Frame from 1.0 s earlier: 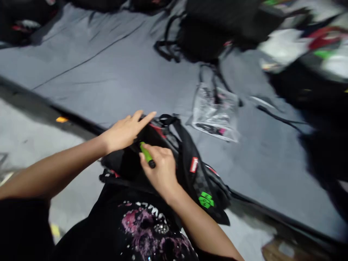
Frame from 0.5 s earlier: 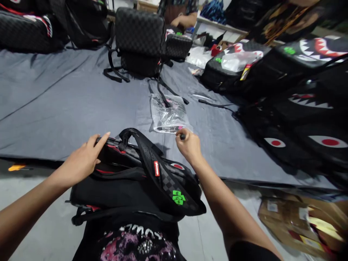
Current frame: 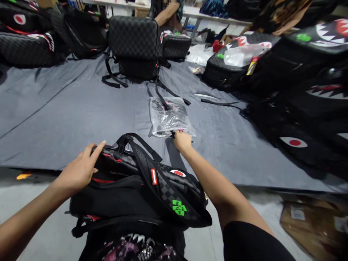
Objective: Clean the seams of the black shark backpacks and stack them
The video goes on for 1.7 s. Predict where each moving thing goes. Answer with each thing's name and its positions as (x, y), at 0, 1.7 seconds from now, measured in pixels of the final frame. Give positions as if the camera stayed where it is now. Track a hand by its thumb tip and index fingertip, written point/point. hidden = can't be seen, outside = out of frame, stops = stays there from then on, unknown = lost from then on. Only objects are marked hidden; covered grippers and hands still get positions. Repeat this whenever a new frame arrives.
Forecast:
black checkered shark backpack: (136, 185) (125, 205)
left hand: (94, 165)/(103, 142) (94, 184)/(87, 168)
right hand: (176, 137)/(176, 136) (110, 179)/(111, 180)

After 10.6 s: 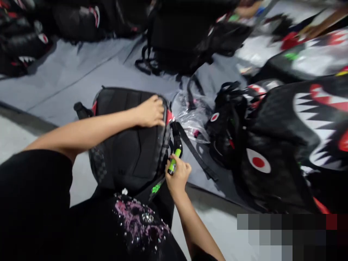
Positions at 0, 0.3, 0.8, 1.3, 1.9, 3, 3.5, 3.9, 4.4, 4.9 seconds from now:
black checkered shark backpack: (130, 141) (120, 122) (129, 128) (133, 139) (127, 138) (128, 132) (127, 130) (127, 129) (127, 130) (130, 135)
green pen-shaped seam tool: (175, 161) (171, 153) (181, 146) (160, 141) (156, 104) (179, 149) (178, 147) stops
left hand: (164, 125)/(155, 121) (163, 134)/(154, 128) (158, 138)/(153, 134) (163, 137)/(159, 133) (151, 128)/(153, 116) (165, 133)/(158, 133) (165, 134)/(157, 133) (165, 134)/(157, 133) stops
right hand: (167, 160)/(168, 153) (164, 153)/(166, 147) (172, 146)/(177, 137) (160, 138)/(159, 140) (162, 103)/(161, 105) (168, 141)/(167, 145) stops

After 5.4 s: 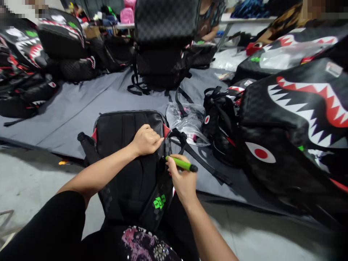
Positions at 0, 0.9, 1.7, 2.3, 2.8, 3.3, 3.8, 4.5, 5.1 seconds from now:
black checkered shark backpack: (130, 163) (146, 197) (144, 186) (143, 179) (140, 179) (139, 178) (137, 178) (138, 179) (147, 196)
green pen-shaped seam tool: (181, 164) (177, 194) (168, 177) (162, 168) (156, 167) (158, 168) (155, 166) (159, 167) (138, 188)
left hand: (163, 138)/(154, 143) (149, 155)/(150, 134) (147, 161)/(162, 134) (149, 155)/(162, 133) (149, 151)/(161, 133) (147, 152)/(161, 133) (148, 151)/(160, 133) (145, 150)/(160, 131) (122, 158)/(142, 127)
right hand: (167, 157)/(167, 156) (168, 185)/(163, 174) (161, 174)/(163, 164) (157, 169)/(152, 163) (154, 168)/(146, 163) (154, 168)/(149, 162) (151, 166)/(148, 160) (154, 168)/(149, 162) (131, 185)/(128, 181)

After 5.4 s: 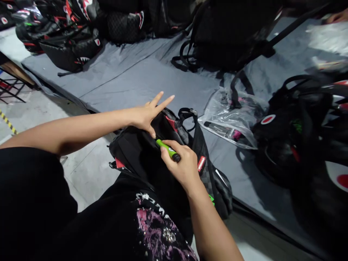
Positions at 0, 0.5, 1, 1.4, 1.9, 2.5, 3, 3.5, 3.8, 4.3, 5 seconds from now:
black checkered shark backpack: (166, 167) (165, 167) (166, 166) (165, 164) (164, 159) (159, 157) (160, 156) (157, 155) (159, 154) (159, 152) (167, 154)
green pen-shaped seam tool: (168, 150) (168, 144) (164, 141) (165, 142) (161, 139) (159, 137) (160, 140) (157, 137) (159, 137) (164, 138) (251, 156)
left hand: (150, 133)/(173, 95) (148, 126)/(173, 104) (147, 127)/(174, 104) (146, 124)/(174, 102) (147, 122)/(174, 105) (147, 120)/(173, 105) (148, 120)/(173, 105) (147, 120)/(173, 105) (148, 120)/(172, 105) (147, 120)/(172, 104) (154, 122)/(172, 104)
right hand: (163, 147)/(159, 143) (164, 142)/(161, 138) (159, 139)/(157, 134) (160, 140)/(157, 134) (155, 137)/(153, 130) (153, 136)/(152, 130) (155, 136)/(154, 130) (153, 136)/(152, 130) (153, 136)/(151, 129) (162, 135)/(158, 131) (233, 137)/(234, 138)

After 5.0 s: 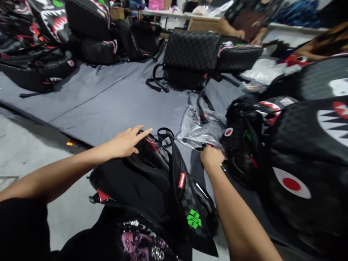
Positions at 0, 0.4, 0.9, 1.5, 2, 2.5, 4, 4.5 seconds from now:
black checkered shark backpack: (152, 185) (149, 190) (143, 191) (125, 200) (131, 198) (140, 190) hidden (268, 65)
green pen-shaped seam tool: (222, 167) (216, 166) (203, 165) (178, 165) (161, 166) hidden hidden (300, 183)
small black and pink tag: hidden hidden (176, 155) (129, 179) (144, 160) hidden hidden hidden
left hand: (135, 148)/(150, 130) (138, 148)/(142, 133) (128, 159)/(130, 155) (132, 170)/(137, 156) (117, 157)/(111, 141) (125, 158)/(118, 141) unknown
right hand: (206, 151)/(206, 151) (210, 157)/(207, 154) (182, 157)/(183, 155) (145, 181)/(128, 180) (158, 164)/(151, 160) (147, 163)/(142, 162) outside (284, 157)/(256, 155)

